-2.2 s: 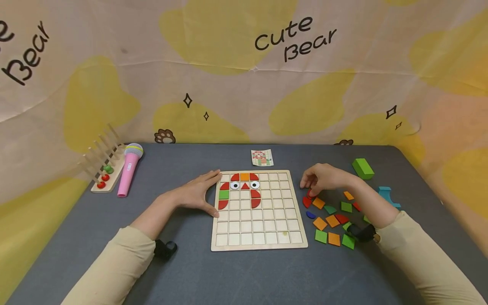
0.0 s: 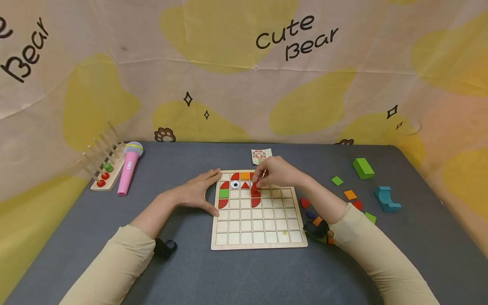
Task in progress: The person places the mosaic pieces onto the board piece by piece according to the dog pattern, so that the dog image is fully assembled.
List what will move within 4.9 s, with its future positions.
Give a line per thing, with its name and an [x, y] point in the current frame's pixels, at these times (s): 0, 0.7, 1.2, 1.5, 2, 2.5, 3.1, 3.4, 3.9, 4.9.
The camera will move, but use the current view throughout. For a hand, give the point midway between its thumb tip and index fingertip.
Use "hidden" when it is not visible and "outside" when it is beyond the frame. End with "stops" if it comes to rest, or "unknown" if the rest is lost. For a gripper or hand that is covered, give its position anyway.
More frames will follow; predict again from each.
red quarter-circle tile: [255, 189] [234, 193] stops
red quarter-circle tile: [304, 203] [304, 203] [304, 203] [304, 203] [304, 203] [304, 203] [304, 203] [304, 203] [302, 201] [244, 195]
right hand: [253, 185] [231, 190] [232, 192] [232, 193] [247, 183] [289, 191] [301, 198] [301, 202] [298, 201] [239, 192]

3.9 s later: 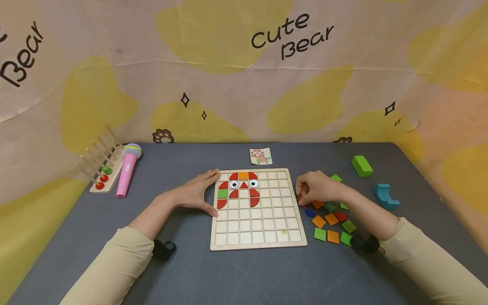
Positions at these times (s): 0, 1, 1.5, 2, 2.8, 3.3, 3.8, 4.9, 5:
red quarter-circle tile: [300, 200] [243, 195] [233, 201] stops
right hand: [297, 200] [237, 192] [227, 200] [228, 200] [234, 196] [273, 177] [303, 189] [315, 203] [316, 203]

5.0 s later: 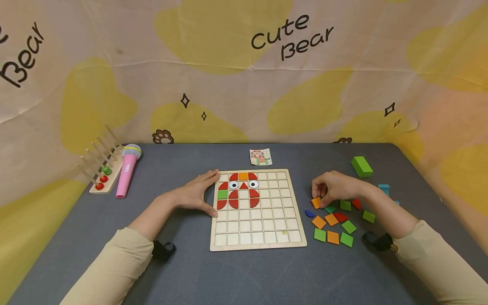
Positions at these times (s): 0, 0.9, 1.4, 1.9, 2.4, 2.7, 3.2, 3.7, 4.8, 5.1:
orange square tile: [316, 202] [284, 187] [256, 191] [245, 201] stops
right hand: [316, 204] [281, 186] [253, 190] [241, 197] [240, 199] [240, 200] [241, 201] [249, 188] [331, 188] [335, 193]

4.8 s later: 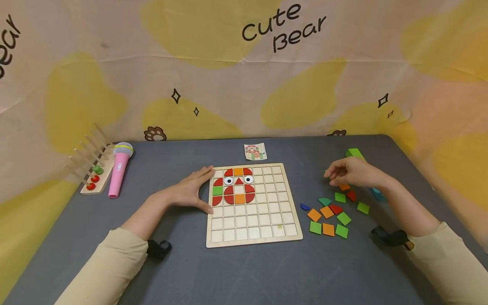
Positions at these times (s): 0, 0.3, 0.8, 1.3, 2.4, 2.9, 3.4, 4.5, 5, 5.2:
green square tile: [340, 197] [340, 197] [340, 197] [339, 197] [280, 190] [249, 198] [241, 210] stops
right hand: [326, 182] [330, 187] [337, 188] [334, 199] [275, 189] [246, 196] [237, 207] [236, 209] [261, 177] [288, 161]

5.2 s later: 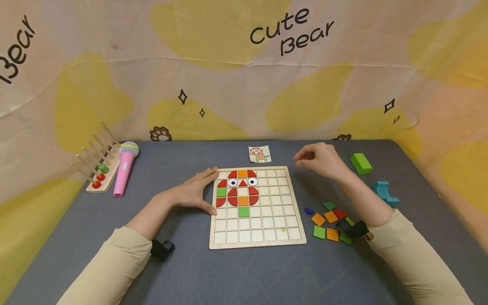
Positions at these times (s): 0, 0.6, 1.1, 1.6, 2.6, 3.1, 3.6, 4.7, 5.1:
green square tile: [335, 176] [335, 176] [334, 175] [332, 175] [292, 186] [276, 198] [260, 210] [245, 224] [244, 224]
right hand: [293, 163] [328, 173] [329, 176] [329, 176] [290, 183] [273, 197] [256, 208] [242, 219] [241, 220]

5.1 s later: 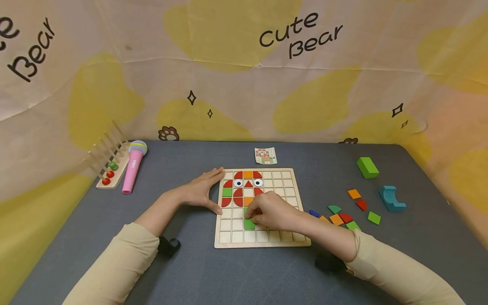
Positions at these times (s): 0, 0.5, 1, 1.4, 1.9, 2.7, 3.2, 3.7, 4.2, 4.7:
green square tile: [324, 235] [324, 235] [324, 235] [324, 235] [324, 235] [325, 233] [310, 224] [281, 221] [252, 230] [250, 236]
right hand: [246, 220] [248, 219] [279, 199] [313, 202] [321, 235] [322, 234] [307, 225] [276, 220] [251, 226] [247, 234]

